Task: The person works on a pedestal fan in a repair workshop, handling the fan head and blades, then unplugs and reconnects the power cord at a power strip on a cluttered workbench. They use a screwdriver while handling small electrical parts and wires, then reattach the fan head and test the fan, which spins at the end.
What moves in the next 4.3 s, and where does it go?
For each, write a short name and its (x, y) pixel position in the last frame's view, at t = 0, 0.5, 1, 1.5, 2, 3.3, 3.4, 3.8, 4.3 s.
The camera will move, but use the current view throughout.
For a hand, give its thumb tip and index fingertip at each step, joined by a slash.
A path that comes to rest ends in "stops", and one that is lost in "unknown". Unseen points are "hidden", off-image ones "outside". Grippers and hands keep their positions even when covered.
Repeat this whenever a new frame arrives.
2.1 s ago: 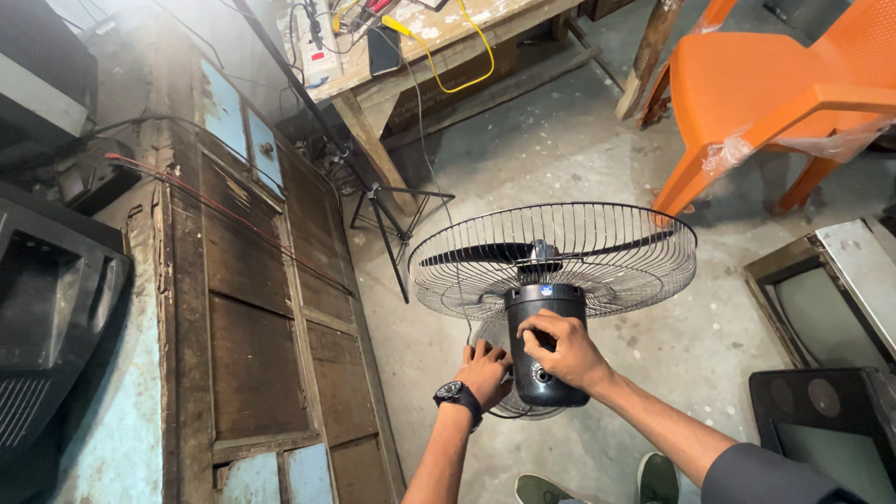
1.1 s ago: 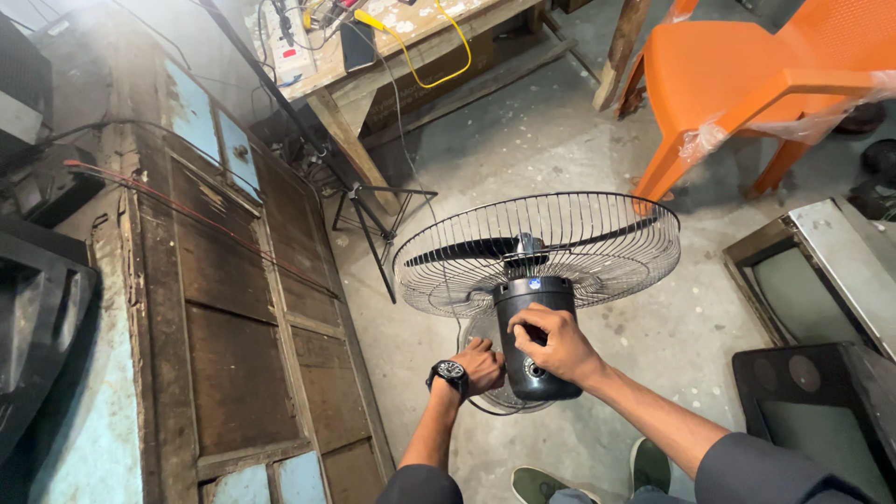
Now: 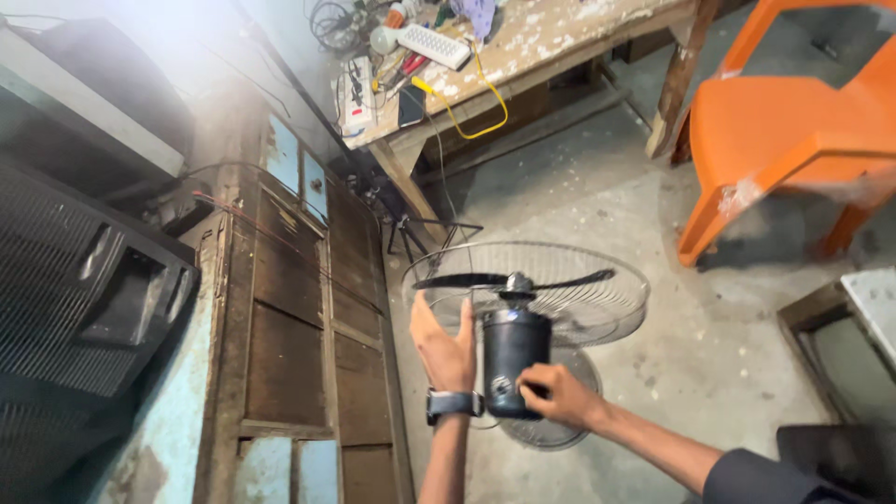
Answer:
black pedestal fan: (518, 329) (498, 342) (502, 317) (502, 317) (502, 317) hidden hidden hidden hidden
black fan blade cap: (535, 389) (676, 363) (614, 254) hidden hidden hidden hidden hidden hidden
left hand: (469, 304)/(426, 295) (450, 289)/(409, 315) (465, 216)/(385, 211) (481, 165)/(428, 147) (456, 151)/(426, 143) (405, 184)/(396, 189) (406, 182)/(399, 188) (391, 173)/(386, 182) (386, 174)/(389, 190)
right hand: (523, 391)/(522, 385) (666, 367)/(666, 365) (608, 256)/(602, 253) (528, 138)/(509, 111) (476, 114)/(456, 90) (402, 137)/(398, 136) (401, 140)/(398, 139) (397, 141)/(387, 139) (416, 159)/(396, 171)

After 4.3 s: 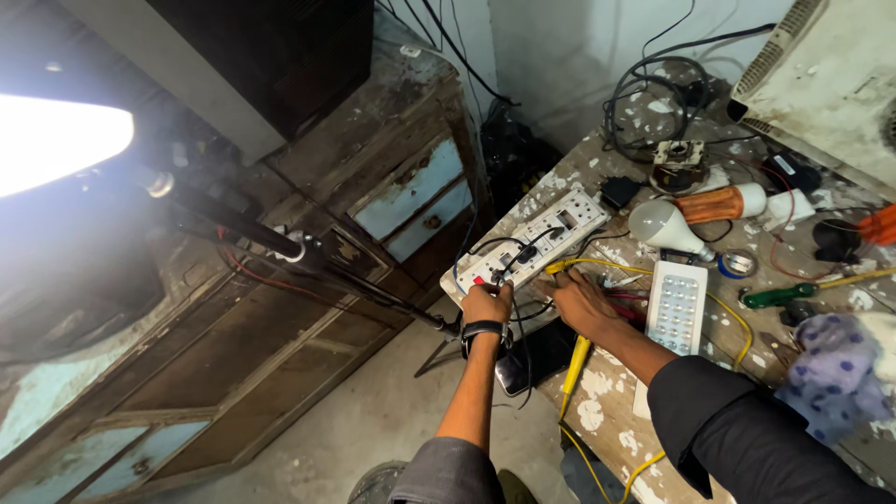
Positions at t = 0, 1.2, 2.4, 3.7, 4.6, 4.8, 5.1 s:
fan power cord: (524, 357) (481, 358) (492, 353) (502, 357) (446, 407) (433, 418) (427, 371)
left hand: (510, 283)/(497, 293) (489, 266)/(481, 277) (495, 271)/(492, 288) (505, 286)/(491, 293) (449, 337)/(453, 353) (442, 350)/(444, 361) (443, 364)/(442, 367)
right hand: (562, 299)/(534, 281) (532, 291)/(528, 287) (519, 284)/(529, 285) (516, 284)/(522, 285) (527, 271)/(536, 277) (505, 293)/(512, 291) (451, 370)/(435, 355)

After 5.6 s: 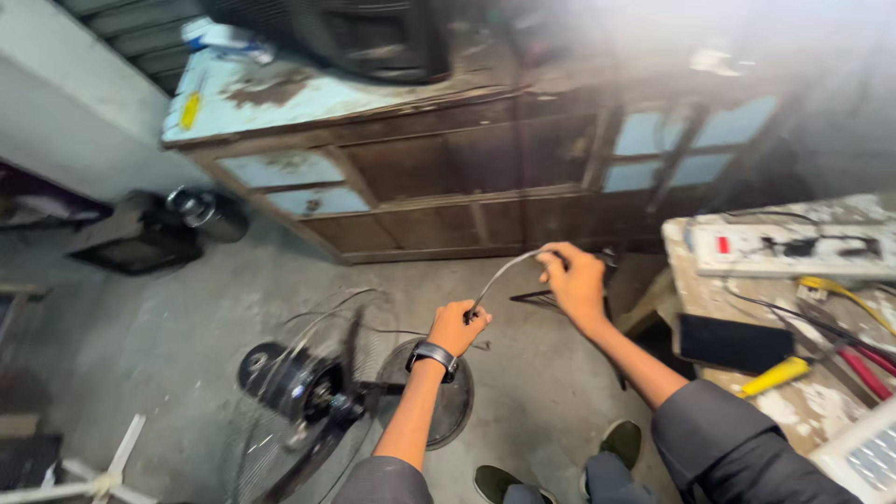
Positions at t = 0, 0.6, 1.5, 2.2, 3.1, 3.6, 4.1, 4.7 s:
black pedestal fan: (329, 396) (329, 396) (329, 396) (329, 396) (326, 383) (323, 387) (304, 394) (304, 392)
fan power cord: (497, 276) (489, 196) (228, 457) (271, 322) stops
black fan blade cap: hidden hidden hidden hidden hidden (445, 406) (404, 360) (406, 348)
left hand: (488, 315)/(481, 319) (345, 370)/(303, 335) outside/(236, 484) (278, 398)/(267, 382) (281, 385)/(290, 367) (287, 391)/(297, 376) (319, 384)/(293, 374) (338, 362)/(312, 350)
right hand: (545, 256)/(544, 253) (464, 197)/(463, 206) outside (413, 323)/(376, 311) (419, 347)/(381, 327) (437, 414)/(436, 417) (394, 369)/(390, 357) (401, 351)/(399, 341)

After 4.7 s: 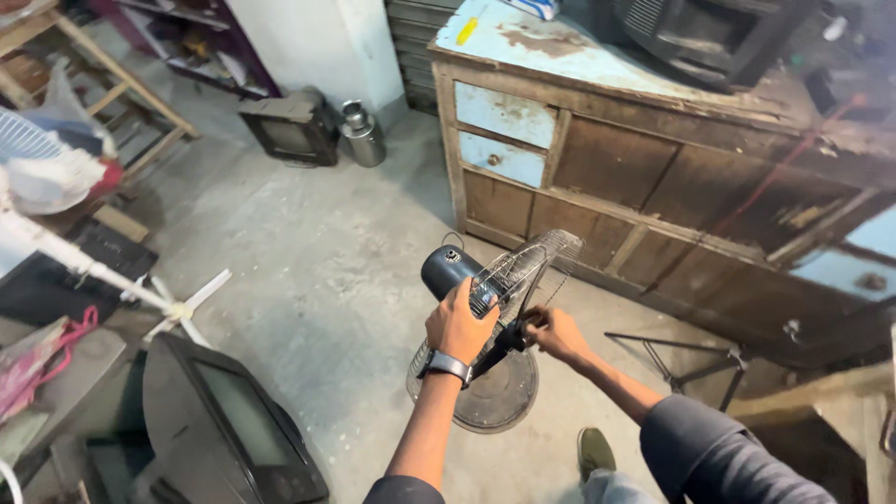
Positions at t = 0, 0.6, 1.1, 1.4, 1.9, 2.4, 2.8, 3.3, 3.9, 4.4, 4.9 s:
black pedestal fan: (487, 305) (495, 301) (501, 310) (547, 321) (547, 321) (547, 321) (547, 321) hidden hidden hidden hidden
left hand: (496, 301)/(472, 280) (493, 308)/(467, 277) (466, 312)/(439, 277) (482, 323)/(445, 287) (638, 355)/(645, 339) (700, 454)/(707, 449) outside outside outside outside outside
right hand: (526, 324)/(523, 316) (536, 299)/(532, 250) (514, 326)/(499, 260) (527, 339)/(518, 280) (549, 384)/(528, 347) (594, 424)/(603, 384) outside/(731, 484) outside outside outside outside

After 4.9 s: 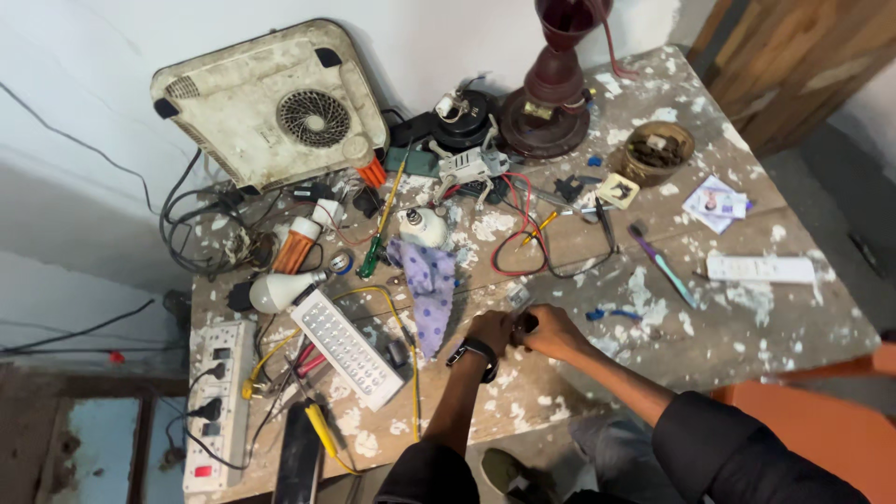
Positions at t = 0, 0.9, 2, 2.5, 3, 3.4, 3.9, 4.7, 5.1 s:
yellow-handled screwdrivers: (515, 328) (512, 298) (531, 175) stops
purple and teal toothbrush: (662, 265) (662, 265) (662, 265) (662, 265) (662, 265) (668, 286) (673, 307) (591, 285) (511, 289)
thin orange tester screwdriver: (539, 228) (539, 228) (539, 228) (520, 239) (560, 218) (557, 222) (523, 242) (537, 258) (537, 258)
purple polka-dot cloth: (428, 291) (428, 291) (428, 291) (428, 291) (405, 272) (428, 286) stops
left hand: (520, 312)/(517, 322) (501, 316)/(504, 331) (522, 313)/(513, 299) (476, 299)/(475, 293) (448, 295)/(447, 291) (514, 280)/(498, 263) (522, 257)/(525, 263) (579, 315)/(578, 312) (507, 306)/(509, 322)
right hand: (512, 332)/(517, 313) (536, 314)/(526, 295) (551, 234)/(542, 212) (536, 259)/(531, 248) (563, 236)/(559, 231) (547, 222)/(548, 223) (633, 268)/(637, 264) (590, 322)/(583, 302) (591, 355)/(577, 334)

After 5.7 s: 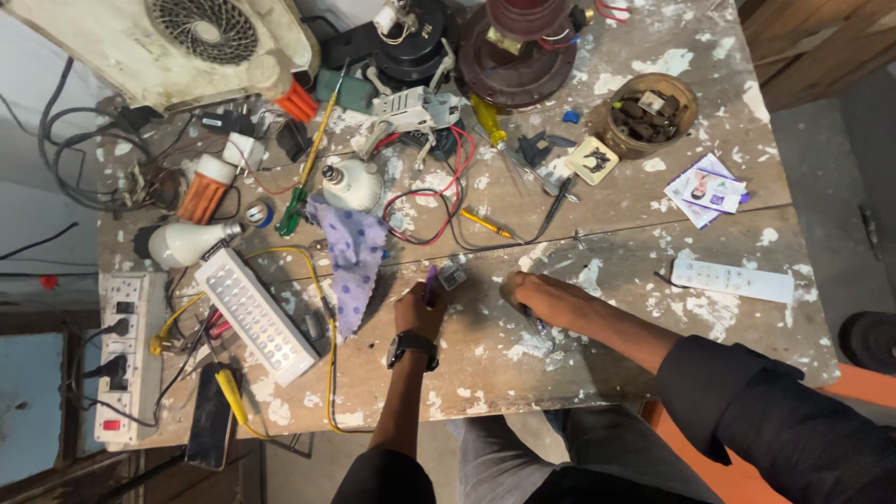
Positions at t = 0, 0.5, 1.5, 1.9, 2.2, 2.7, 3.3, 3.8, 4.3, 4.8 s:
purple and teal toothbrush: (431, 284) (476, 284) (411, 306) (419, 313) (438, 335) (411, 343) (394, 333) (369, 353) (426, 292) (388, 252)
small blue wired component: (532, 316) (496, 291) (434, 319) (450, 300) (467, 308) (436, 314) (444, 318) (450, 308) (468, 307) (468, 307)
left hand: (442, 294)/(433, 293) (488, 292)/(483, 297) (442, 306)/(429, 317) (453, 297)/(456, 297) (465, 302)/(472, 305) (438, 304)/(442, 302) (430, 330)/(425, 319) (378, 322)/(388, 309) (382, 325)/(387, 317) (408, 295)/(379, 268)
right hand: (521, 299)/(518, 300) (496, 296)/(494, 285) (448, 300)/(444, 301) (466, 287)/(461, 284) (477, 291)/(475, 284) (438, 318)/(427, 302) (447, 317)/(446, 307) (441, 313)/(436, 299) (469, 268)/(461, 261) (412, 241)/(414, 238)

